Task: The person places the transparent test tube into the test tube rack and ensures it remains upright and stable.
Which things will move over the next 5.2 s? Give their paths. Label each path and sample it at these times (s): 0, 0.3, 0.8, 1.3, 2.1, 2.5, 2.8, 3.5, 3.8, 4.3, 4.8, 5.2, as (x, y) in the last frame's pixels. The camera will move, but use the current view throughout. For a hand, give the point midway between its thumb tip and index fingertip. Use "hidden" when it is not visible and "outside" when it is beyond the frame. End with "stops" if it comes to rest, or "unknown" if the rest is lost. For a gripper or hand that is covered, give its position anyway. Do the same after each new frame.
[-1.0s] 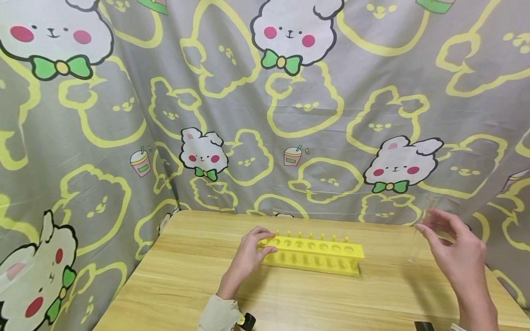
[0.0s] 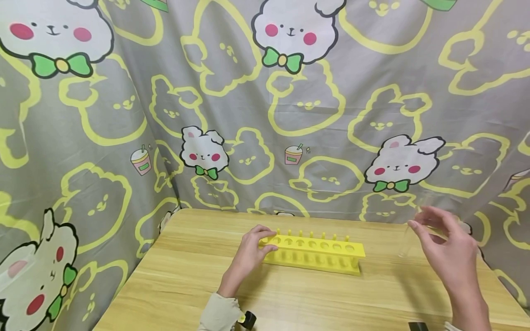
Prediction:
transparent test tube: (415, 225) (409, 224) (401, 224) (394, 223) (383, 221) (379, 221) (375, 220) (367, 219) (364, 218) (359, 217) (356, 217) (353, 216)
right hand: (420, 217) (414, 217) (404, 216) (399, 216) (387, 215) (384, 215) (379, 214) (371, 214) (368, 212) (363, 214) (359, 214) (356, 213)

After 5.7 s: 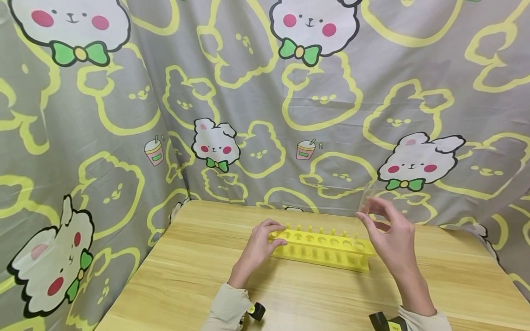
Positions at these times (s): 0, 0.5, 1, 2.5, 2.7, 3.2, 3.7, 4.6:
transparent test tube: (363, 212) (360, 213) (356, 212) (341, 211) (339, 211) (335, 211) (332, 210) (326, 210)
right hand: (365, 210) (362, 209) (358, 208) (342, 208) (340, 208) (335, 207) (331, 206) (326, 206)

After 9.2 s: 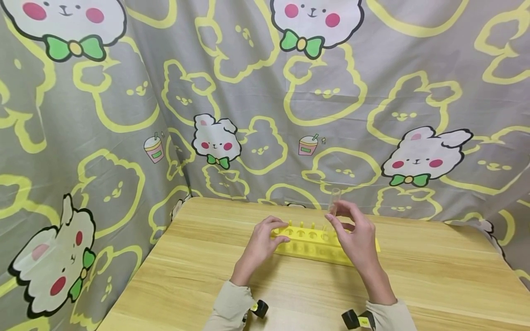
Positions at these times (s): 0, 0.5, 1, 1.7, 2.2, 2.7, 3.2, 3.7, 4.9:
right hand: (333, 212) (332, 212) (332, 214) (331, 215) (330, 216) (329, 217) (329, 217) (329, 219) (329, 223)

